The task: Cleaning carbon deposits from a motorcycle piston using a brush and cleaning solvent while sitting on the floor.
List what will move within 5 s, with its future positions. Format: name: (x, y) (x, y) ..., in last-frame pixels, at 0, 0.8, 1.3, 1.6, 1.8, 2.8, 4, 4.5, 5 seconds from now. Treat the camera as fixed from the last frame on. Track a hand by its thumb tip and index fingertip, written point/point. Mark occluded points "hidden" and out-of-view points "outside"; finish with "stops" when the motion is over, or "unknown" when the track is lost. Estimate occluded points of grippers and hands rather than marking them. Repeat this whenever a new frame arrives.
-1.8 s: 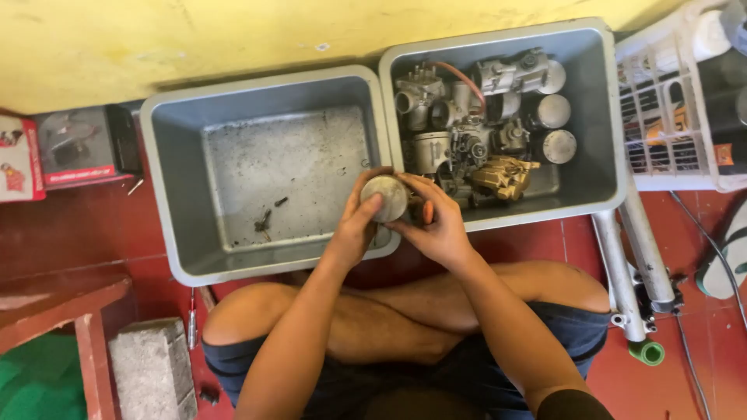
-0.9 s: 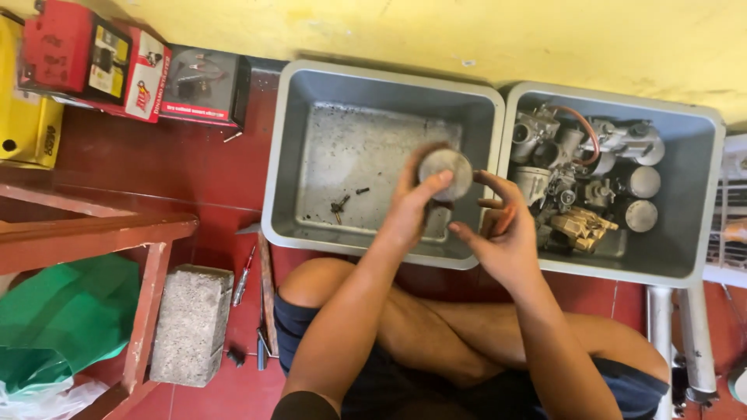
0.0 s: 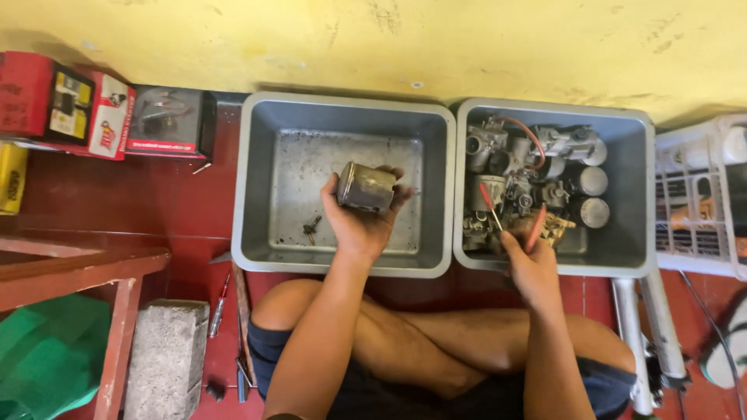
metal motorcycle piston: (366, 188) (382, 168) (413, 196) (407, 203) (405, 204) (405, 206) (404, 208) (400, 209) (411, 206)
orange-handled brush: (533, 233) (572, 251) (505, 219) (469, 218) (442, 267) (490, 194) (498, 208) (475, 207) (484, 219)
left hand: (327, 172)/(370, 164) (368, 167)/(374, 157) (396, 166)/(410, 173) (391, 171)/(405, 180) (382, 174)/(401, 181) (398, 181)/(397, 174) (385, 182)/(412, 174) (386, 177)/(408, 172) (409, 180)/(409, 172)
right hand: (502, 236)/(499, 239) (558, 231)/(532, 232) (456, 210)/(472, 206) (430, 210)/(438, 201) (425, 233)/(420, 223) (446, 191)/(456, 190) (446, 199)/(457, 197) (438, 201)/(450, 202) (440, 197)/(451, 193)

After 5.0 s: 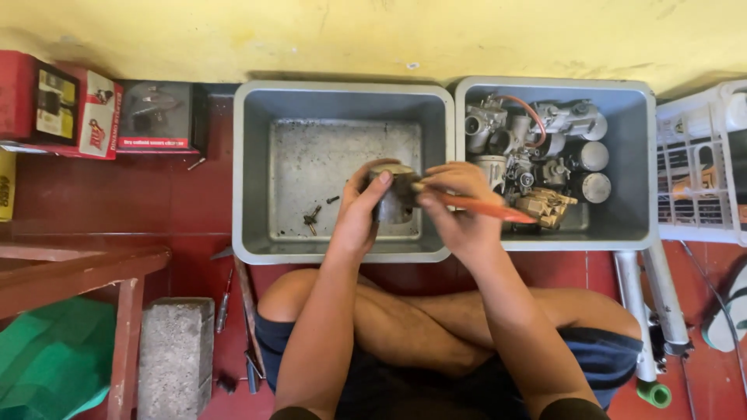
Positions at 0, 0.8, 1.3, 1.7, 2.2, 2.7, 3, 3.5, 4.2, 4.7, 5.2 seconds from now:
orange-handled brush: (467, 204) (480, 192) (446, 231) (475, 213) (457, 228) (477, 213) (463, 228) (476, 220) (453, 208) (476, 199) (471, 200)
left hand: (389, 169)/(390, 160) (382, 167)/(394, 158) (370, 165)/(392, 161) (383, 168)/(398, 163) (367, 161)/(399, 158) (381, 169)/(402, 161) (384, 172)/(407, 165) (373, 173)/(391, 163) (376, 179)/(376, 146) (386, 179)/(398, 153) (390, 179)/(400, 152)
right hand: (422, 185)/(432, 179) (427, 191)/(437, 191) (406, 217)/(416, 220) (420, 204)/(429, 202) (414, 210)/(422, 204) (423, 202)/(430, 200) (414, 213)/(420, 212) (418, 206)/(430, 199) (413, 201)/(425, 197) (431, 193)/(440, 187) (416, 208)/(427, 202)

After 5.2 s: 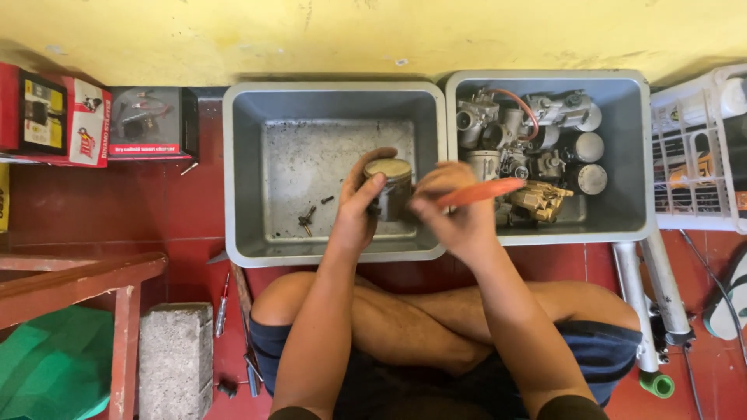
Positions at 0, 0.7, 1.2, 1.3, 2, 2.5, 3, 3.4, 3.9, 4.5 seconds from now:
orange-handled brush: (463, 196) (464, 199) (446, 215) (458, 194) (474, 177) (440, 216) (462, 177) (464, 192) (420, 244) (474, 168)
left hand: (381, 177)/(391, 149) (364, 165)/(396, 151) (380, 169)/(388, 150) (368, 167)/(387, 150) (383, 171)/(387, 144) (360, 165)/(393, 146) (377, 168)/(395, 145) (369, 172)/(395, 151) (380, 178)/(397, 152) (374, 181)/(382, 142)
right hand: (408, 206)/(419, 199) (402, 194)/(408, 194) (408, 203)/(419, 207) (408, 200)/(419, 195) (418, 185)/(428, 182) (390, 200)/(401, 195) (405, 188)/(414, 190) (414, 185)/(412, 202) (404, 212)/(412, 227) (455, 157)/(444, 169)

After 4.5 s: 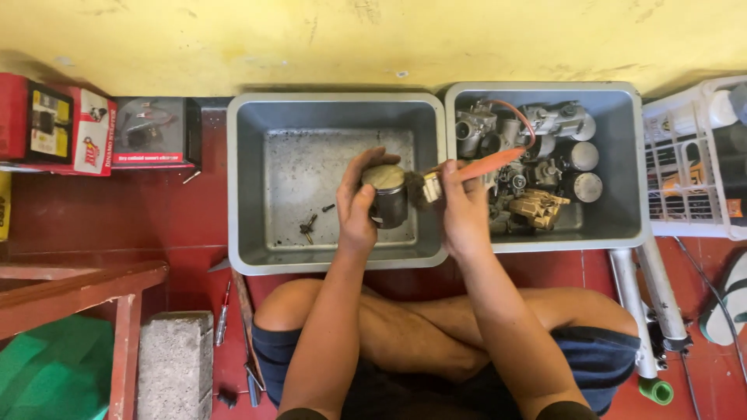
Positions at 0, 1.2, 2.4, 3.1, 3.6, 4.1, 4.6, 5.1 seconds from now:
metal motorcycle piston: (386, 195) (406, 196) (410, 198) (406, 188) (390, 182) (393, 191) (389, 199) (391, 198)
orange-handled brush: (469, 173) (466, 178) (442, 207) (455, 186) (488, 177) (474, 190) (490, 162) (474, 173)
left hand: (373, 184)/(381, 148) (417, 213)/(401, 162) (422, 217)/(410, 159) (427, 209)/(390, 146) (413, 206)/(375, 145) (400, 207)/(382, 146) (376, 200)/(384, 145) (383, 182)/(391, 153)
right hand: (451, 162)/(441, 173) (422, 181)/(436, 190) (408, 188)/(427, 197) (422, 190)/(438, 202) (439, 175)/(449, 175) (427, 183)/(436, 185) (442, 165)/(451, 171) (430, 180)/(438, 182)

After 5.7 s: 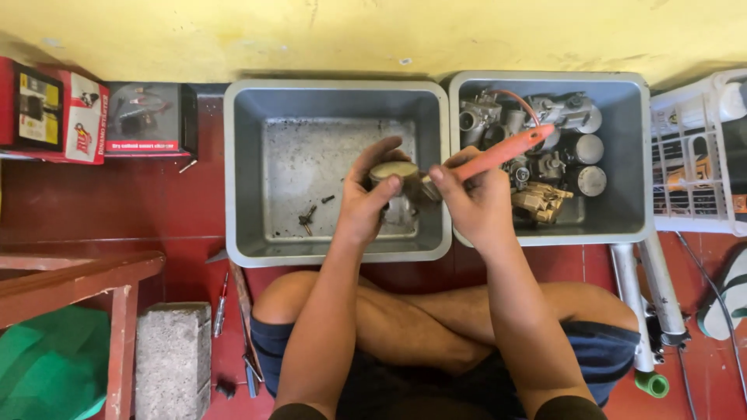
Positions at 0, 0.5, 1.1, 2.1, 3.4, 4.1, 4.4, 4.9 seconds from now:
orange-handled brush: (482, 162) (490, 172) (494, 175) (475, 178) (467, 191) (467, 174) stops
left hand: (399, 182)/(394, 143) (373, 169)/(394, 149) (392, 180)/(396, 144) (378, 178)/(388, 149) (373, 174)/(391, 157) (367, 170)/(386, 145) (358, 173)/(385, 148) (362, 175)/(380, 150)
right hand: (441, 168)/(445, 176) (437, 171)/(445, 177) (442, 173)/(449, 179) (428, 175)/(438, 184) (421, 189)/(434, 195) (421, 174)/(430, 179) (421, 173)/(430, 182) (416, 176)/(431, 179)

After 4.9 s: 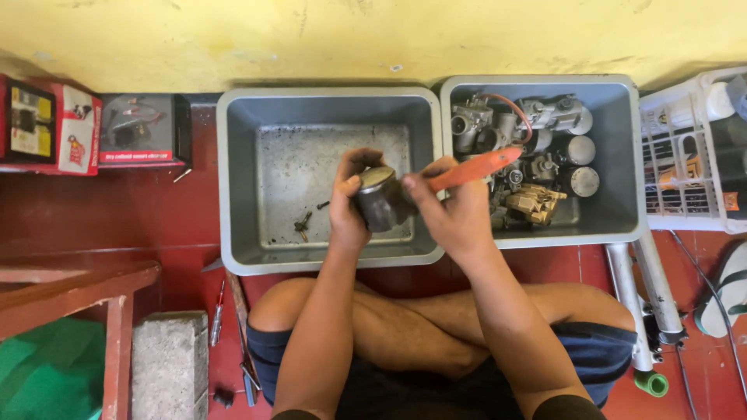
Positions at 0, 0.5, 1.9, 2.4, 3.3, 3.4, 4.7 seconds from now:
metal motorcycle piston: (381, 198) (384, 200) (377, 202) (385, 198) (385, 188) (390, 182) (420, 195)
orange-handled brush: (456, 176) (452, 168) (443, 178) (459, 169) (483, 164) (468, 166) (482, 238)
left hand: (355, 177)/(372, 152) (361, 179)/(375, 156) (351, 187)/(365, 159) (375, 173)/(372, 153) (372, 169)/(375, 151) (388, 186)/(371, 151) (399, 191)/(418, 157)
right hand: (408, 177)/(423, 180) (414, 173)/(429, 177) (403, 183)/(419, 185) (417, 172)/(429, 176) (439, 163)/(439, 172) (447, 151)/(439, 156) (452, 231)/(461, 214)

